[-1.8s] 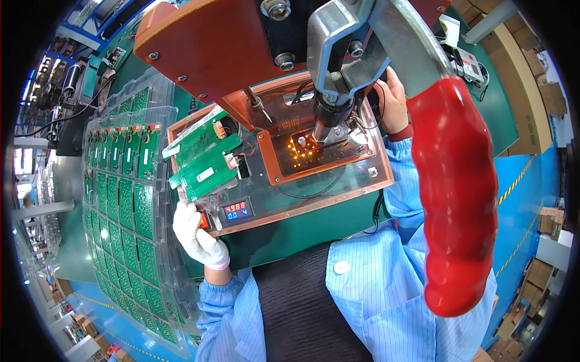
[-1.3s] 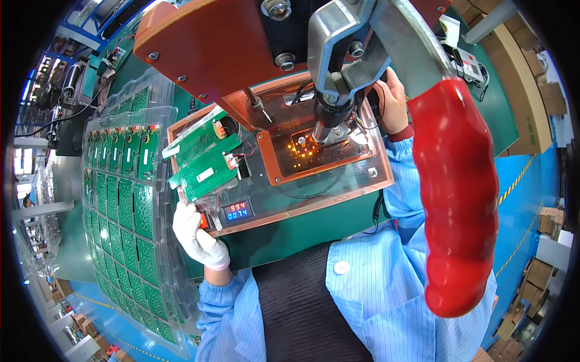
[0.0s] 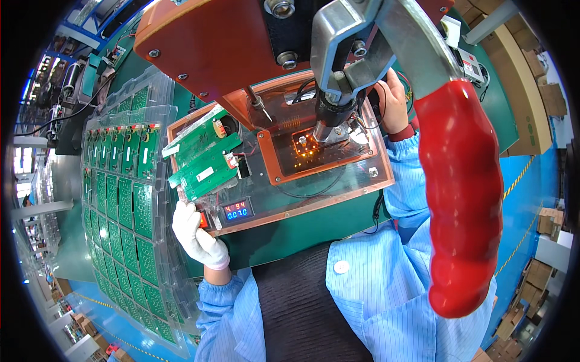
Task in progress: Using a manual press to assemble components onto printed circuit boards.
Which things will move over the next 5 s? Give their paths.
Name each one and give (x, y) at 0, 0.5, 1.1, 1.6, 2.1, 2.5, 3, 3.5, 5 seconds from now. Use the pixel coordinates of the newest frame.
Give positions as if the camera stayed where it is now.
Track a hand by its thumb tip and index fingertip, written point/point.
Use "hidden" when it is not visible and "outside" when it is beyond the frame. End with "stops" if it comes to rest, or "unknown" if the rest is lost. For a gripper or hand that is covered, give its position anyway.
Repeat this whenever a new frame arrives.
red-handled press lever: (460, 197) (460, 197) (460, 197) (460, 197) (460, 197) (438, 115) hidden hidden hidden
black oval handheld device: (373, 101) (374, 101) (375, 101) (377, 100) (392, 90) (491, 277) outside hidden hidden
green circuit board: (314, 149) (314, 149) (314, 149) (314, 149) (314, 149) (314, 149) (310, 159) hidden (93, 193)

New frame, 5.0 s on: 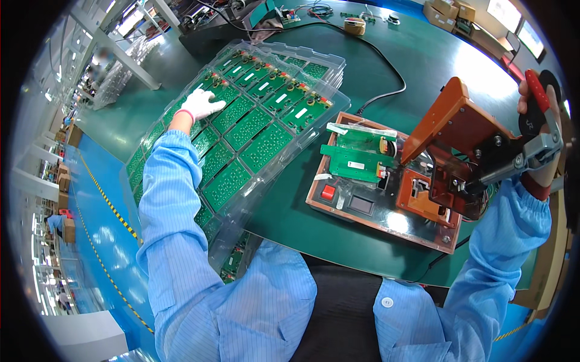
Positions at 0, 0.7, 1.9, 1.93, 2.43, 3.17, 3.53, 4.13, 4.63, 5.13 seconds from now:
red-handled press lever: (536, 91) (537, 90) hidden hidden hidden (515, 222) (499, 210) stops
black oval handheld device: (536, 109) (536, 112) hidden hidden hidden (532, 264) (530, 215) (463, 194) stops
green circuit board: hidden (209, 83) (437, 207) (439, 208) (437, 208) (433, 201) stops
left hand: (223, 102)/(212, 96) (213, 93)/(209, 87) (430, 217)/(436, 199) (435, 219)/(441, 201) (422, 234)/(431, 190) (365, 206)/(374, 186) (327, 205)/(328, 187) (323, 203)/(323, 189) (316, 200)/(319, 182) (314, 199)/(318, 181)

